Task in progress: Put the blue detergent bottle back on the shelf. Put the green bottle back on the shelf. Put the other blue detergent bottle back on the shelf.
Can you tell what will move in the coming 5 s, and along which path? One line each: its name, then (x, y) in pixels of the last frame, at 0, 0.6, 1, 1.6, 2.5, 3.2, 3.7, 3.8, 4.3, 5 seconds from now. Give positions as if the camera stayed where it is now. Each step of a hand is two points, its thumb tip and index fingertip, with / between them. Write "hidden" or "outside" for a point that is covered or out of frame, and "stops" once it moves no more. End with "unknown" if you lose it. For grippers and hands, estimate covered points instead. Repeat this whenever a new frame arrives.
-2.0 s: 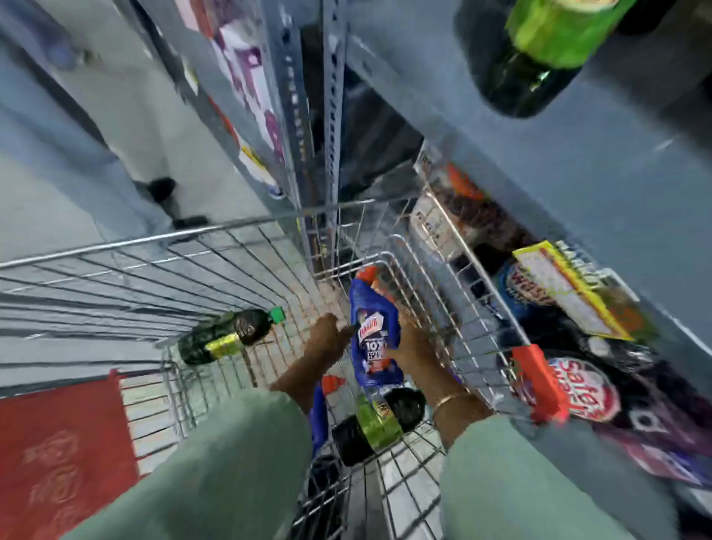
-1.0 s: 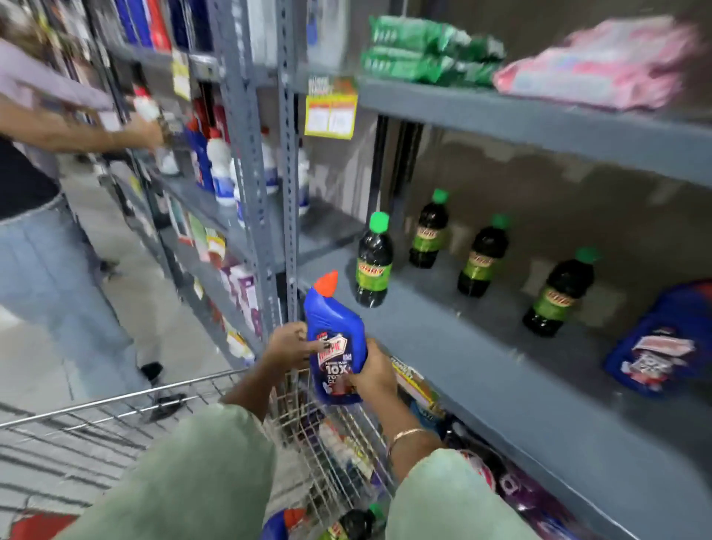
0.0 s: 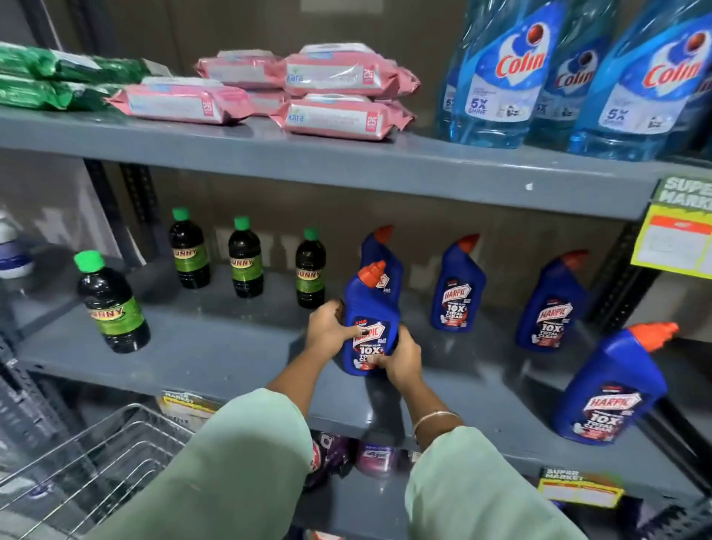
dark bottle with green label and cap: outside outside outside outside (150, 332) (184, 311) stops
blue Harpic detergent bottle: outside outside outside outside hidden hidden outside outside outside (142, 385)
left hand: (361, 334)/(348, 320) (189, 352)/(184, 370) outside outside (176, 378)/(146, 362) (131, 401)/(104, 392) outside outside outside (163, 431)/(146, 411)
right hand: (370, 361)/(387, 333) (237, 378)/(250, 364) (158, 499)/(168, 495) (189, 535)/(205, 531) (150, 294)/(167, 273) (122, 324)/(136, 279) outside outside outside (158, 385)/(175, 350)

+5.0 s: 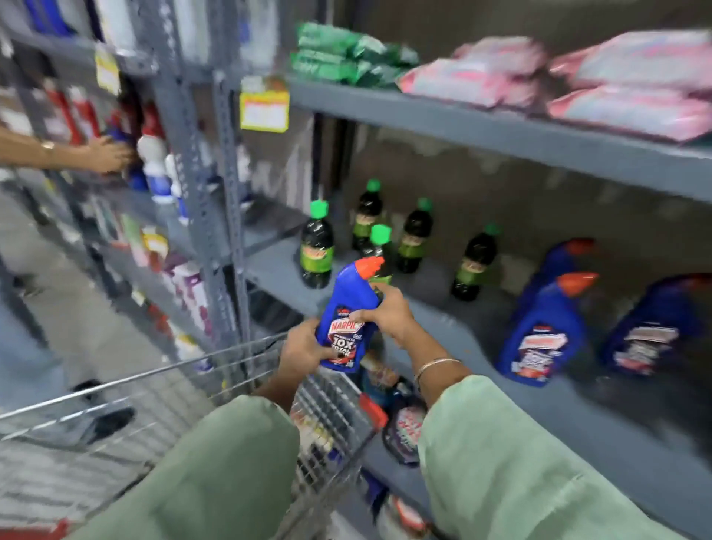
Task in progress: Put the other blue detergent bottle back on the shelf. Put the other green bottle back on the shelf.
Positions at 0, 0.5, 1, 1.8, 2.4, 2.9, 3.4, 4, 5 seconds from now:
blue Harpic detergent bottle: (348, 317) (557, 363) (646, 387) stops
dark bottle with green label and cap: (162, 477) (162, 477) (162, 477) (162, 477) (161, 480) (167, 481) (210, 430) (349, 285) (429, 308)
left hand: (342, 359)/(328, 340) (546, 415)/(525, 378) (629, 437)/(593, 395) (332, 365)/(317, 358) (144, 521)/(125, 496) (139, 513)/(129, 486) (193, 459)/(181, 449) (344, 332)/(338, 315) (424, 349)/(407, 315)
right hand: (349, 322)/(360, 299) (569, 377)/(577, 340) (652, 397)/(660, 352) (433, 344)/(466, 347) (199, 450)/(218, 455) (174, 465)/(193, 474) (198, 419)/(219, 411) (335, 270)/(359, 260) (445, 346)/(449, 326)

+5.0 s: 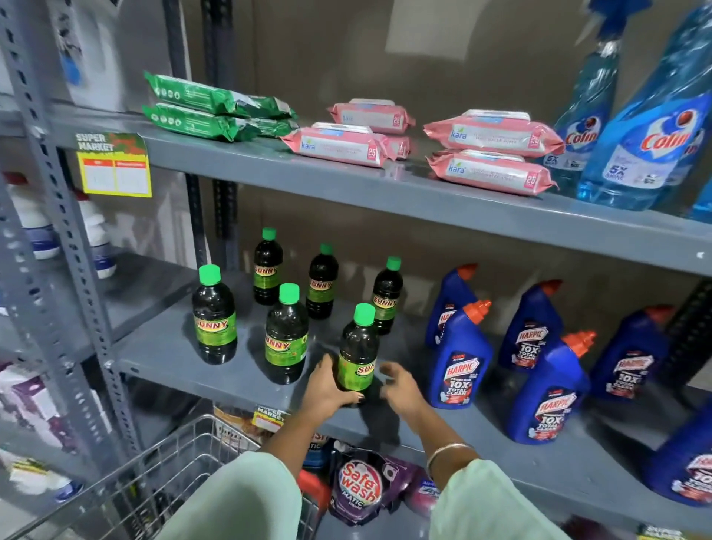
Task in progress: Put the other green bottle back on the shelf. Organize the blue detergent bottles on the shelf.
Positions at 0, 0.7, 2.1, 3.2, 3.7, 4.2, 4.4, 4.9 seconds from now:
blue Harpic detergent bottle: (461, 359) (461, 359) (461, 359) (459, 357) (467, 375) stops
left hand: (362, 403)/(336, 367) (346, 395)/(345, 377) (301, 374)/(276, 358) (440, 404)/(426, 383) (443, 420)/(436, 398) (505, 472)/(494, 444) (534, 448)/(515, 417) (547, 445)/(533, 418)
right hand: (382, 394)/(380, 370) (354, 400)/(375, 375) (350, 394)/(376, 378) (452, 413)/(463, 383) (458, 426)/(474, 406) (548, 457)/(545, 448) (542, 447)/(553, 419) (558, 458)/(562, 434)

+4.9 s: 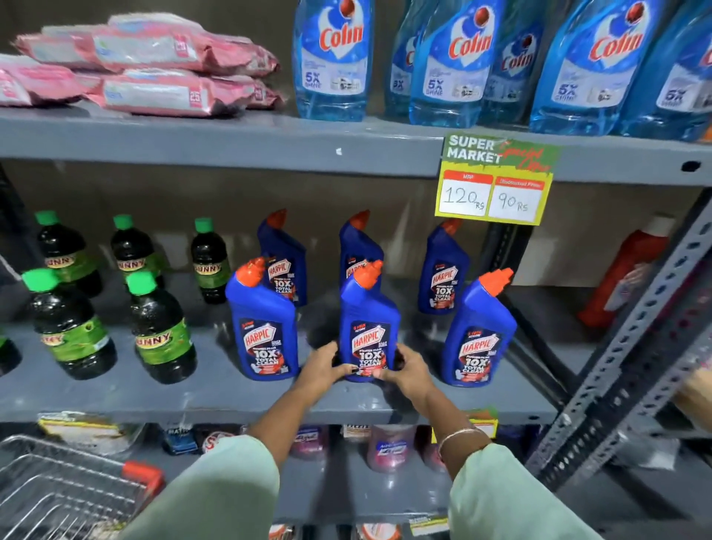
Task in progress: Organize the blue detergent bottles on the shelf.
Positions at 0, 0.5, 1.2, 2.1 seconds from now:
left hand: (356, 369)/(350, 347) (355, 371)/(352, 348) (274, 377)/(257, 351) (270, 377)/(260, 350)

